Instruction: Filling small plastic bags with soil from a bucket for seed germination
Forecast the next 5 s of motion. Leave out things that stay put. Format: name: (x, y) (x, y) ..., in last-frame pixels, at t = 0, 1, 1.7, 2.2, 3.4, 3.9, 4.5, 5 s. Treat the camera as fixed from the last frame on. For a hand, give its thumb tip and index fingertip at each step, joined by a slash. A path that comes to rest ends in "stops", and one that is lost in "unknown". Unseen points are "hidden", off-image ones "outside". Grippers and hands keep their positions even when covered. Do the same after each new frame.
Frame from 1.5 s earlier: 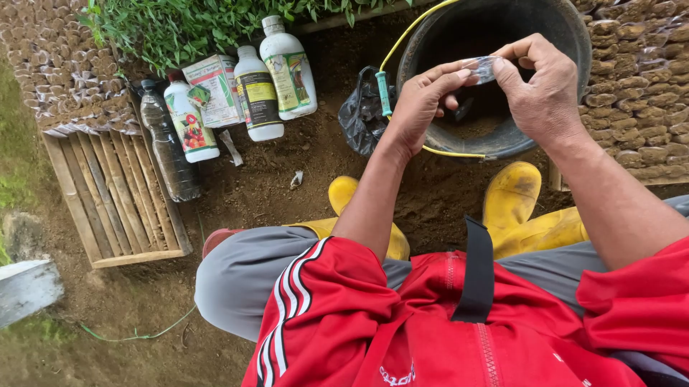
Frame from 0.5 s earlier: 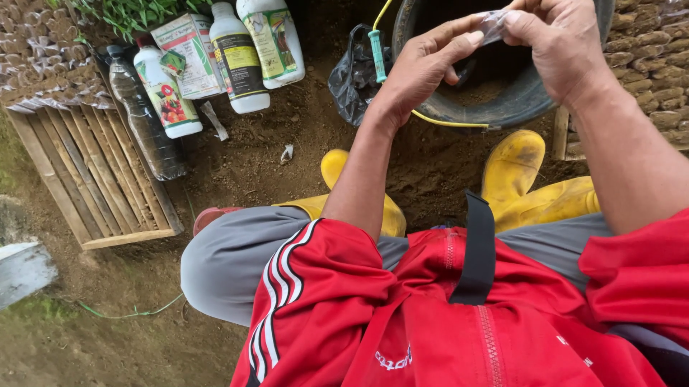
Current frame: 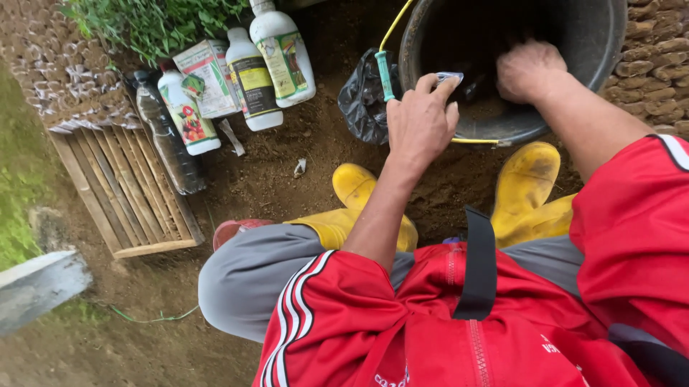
small clear plastic seedling bag: (449, 78) (455, 68) (457, 76) (460, 72) (471, 56) (475, 64) (469, 65) (466, 55)
left hand: (454, 104)/(456, 78) (447, 103)/(461, 73) (453, 105)/(467, 87) (455, 103)/(471, 74) (478, 74)/(478, 46) (491, 78)/(485, 56) (478, 80)/(477, 55) (473, 69)/(472, 41)
right hand: (507, 74)/(509, 74) (459, 106)/(468, 105) outside/(484, 32) (505, 73)/(467, 37) (505, 68)/(482, 30) (527, 50)/(482, 60) (513, 79)/(513, 59) (468, 106)/(491, 101)

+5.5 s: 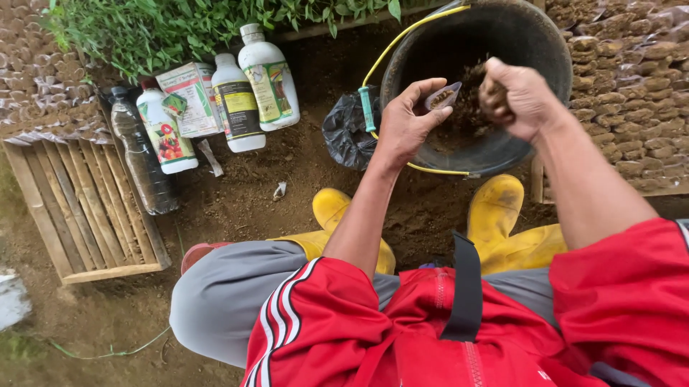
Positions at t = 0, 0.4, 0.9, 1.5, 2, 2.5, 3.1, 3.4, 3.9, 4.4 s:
small clear plastic seedling bag: (441, 98) (444, 103) (450, 103) (454, 101) (455, 104) (458, 106) (464, 109) (469, 108) stops
left hand: (450, 112)/(446, 83) (453, 117)/(451, 88) (460, 120)/(461, 91) (467, 116)/(465, 86) (462, 122)/(467, 91) (466, 124)/(469, 96) (473, 127)/(473, 99) (473, 123)/(474, 105) (473, 130)/(470, 106) (483, 126)/(484, 93)
right hand: (487, 62)/(496, 90) (461, 83)/(459, 100) (463, 107)/(470, 116) (466, 76)/(466, 95) (492, 101)/(471, 106) (490, 102)/(454, 98) (494, 106)/(472, 106) (506, 104)/(488, 109) (512, 96)/(484, 99) (519, 9)/(503, 53)

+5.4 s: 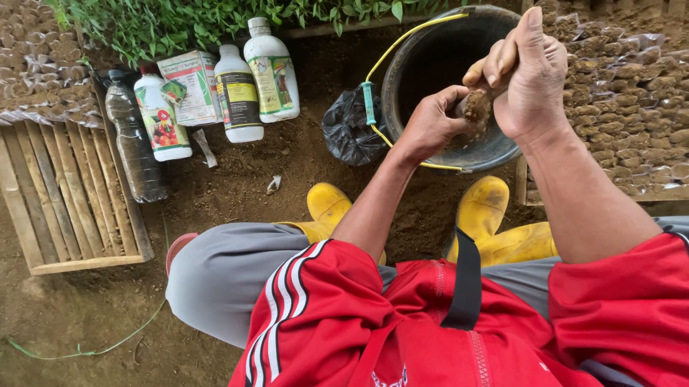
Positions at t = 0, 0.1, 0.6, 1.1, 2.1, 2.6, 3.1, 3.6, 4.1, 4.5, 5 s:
small clear plastic seedling bag: (473, 105) (471, 105) (466, 103) (467, 103) (471, 99) (456, 104) (457, 107) (433, 103) (437, 100) (450, 100) (448, 101)
left hand: (471, 128)/(482, 101) (473, 128)/(482, 94) (479, 123)/(478, 94) (479, 122)/(481, 94) (483, 118)/(483, 89) (466, 119)/(463, 68) (473, 123)/(473, 104) (445, 114)/(444, 95) (434, 121)/(448, 91) (466, 114)/(465, 93) (460, 119)/(464, 92)
right hand: (536, 12)/(505, 70) (520, 19)/(484, 66) (518, 86)/(482, 95) (505, 89)/(473, 107) (516, 82)/(476, 91) (471, 113)/(471, 97) (494, 80)/(485, 62) (446, 137)/(462, 132) (442, 134)/(435, 130) (517, 30)/(506, 50) (503, 60)/(465, 74)

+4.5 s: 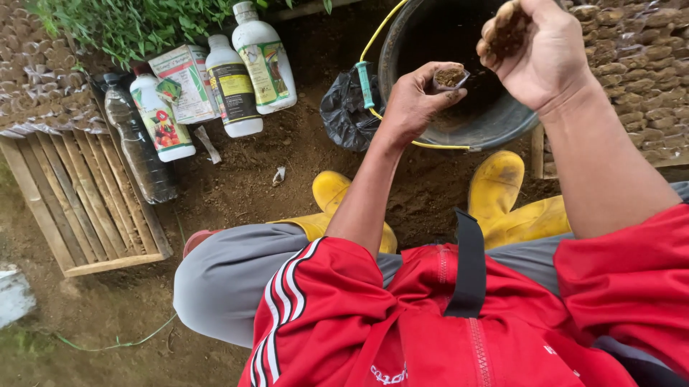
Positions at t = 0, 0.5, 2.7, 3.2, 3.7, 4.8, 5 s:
left hand: (466, 93)/(464, 70) (461, 99)/(463, 69) (459, 107)/(447, 76) (451, 106)/(449, 94) (368, 89)/(365, 67) (435, 72)/(439, 73) (437, 72)/(439, 74)
right hand: outside/(505, 20) (498, 35)/(458, 53) outside/(688, 10) unknown

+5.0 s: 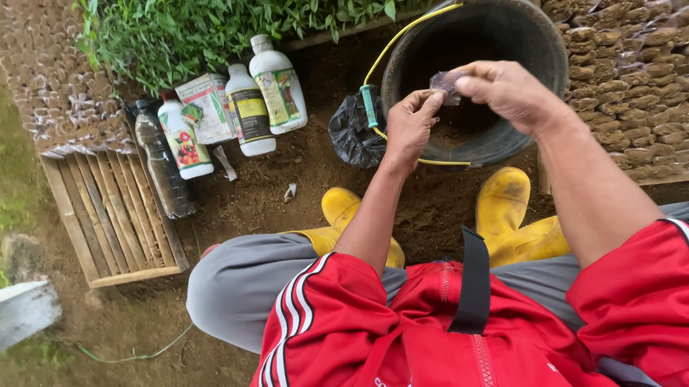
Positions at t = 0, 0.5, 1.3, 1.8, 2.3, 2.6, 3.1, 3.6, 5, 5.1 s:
small clear plastic seedling bag: (447, 87) (448, 82) (448, 75) (449, 82) (451, 81) (449, 87) (448, 92) (417, 84) stops
left hand: (441, 94)/(444, 96) (435, 87)/(435, 91) (418, 94)/(440, 61) (440, 89)/(440, 86) (442, 98)/(459, 78) (442, 106)/(453, 86) (444, 106)/(457, 85) (407, 102)/(417, 80) (410, 109)/(424, 84) (410, 110)/(424, 88)
right hand: (460, 87)/(448, 81) (459, 68)/(449, 65) (454, 83)/(460, 82) (454, 87)/(461, 83) (456, 88)/(458, 81) (452, 89)/(454, 84) (455, 91)/(458, 84) (480, 95)/(471, 71) (439, 110)/(439, 115) (447, 93)/(441, 97)

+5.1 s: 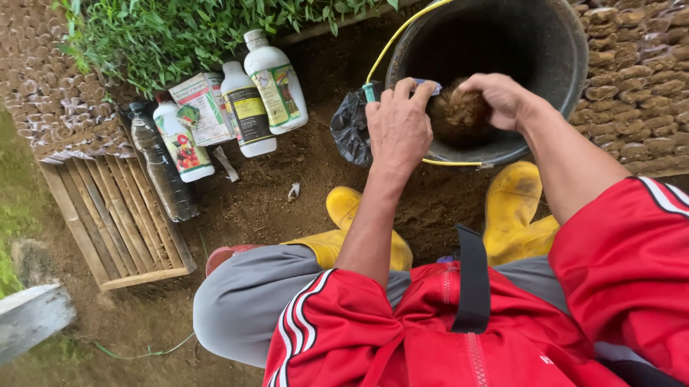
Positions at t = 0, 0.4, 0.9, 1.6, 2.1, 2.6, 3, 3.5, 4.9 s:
small clear plastic seedling bag: (428, 87) (439, 98) (438, 97) (449, 95) (447, 101) (453, 100) (454, 95) hidden (449, 97)
left hand: (418, 112)/(433, 88) (431, 115)/(445, 101) (431, 116)/(447, 104) (444, 109)/(455, 97) (458, 118)/(451, 79) (469, 123)/(467, 92) (473, 115)/(469, 94) (453, 111)/(433, 114) (465, 113)/(461, 88)
right hand: (457, 89)/(450, 93) (501, 12)/(484, 36) (467, 41)/(455, 68) (441, 107)/(431, 87) (444, 108)/(440, 95) (458, 117)/(438, 103) (518, 92)/(461, 89) (481, 114)/(464, 106) (478, 26)/(491, 67)

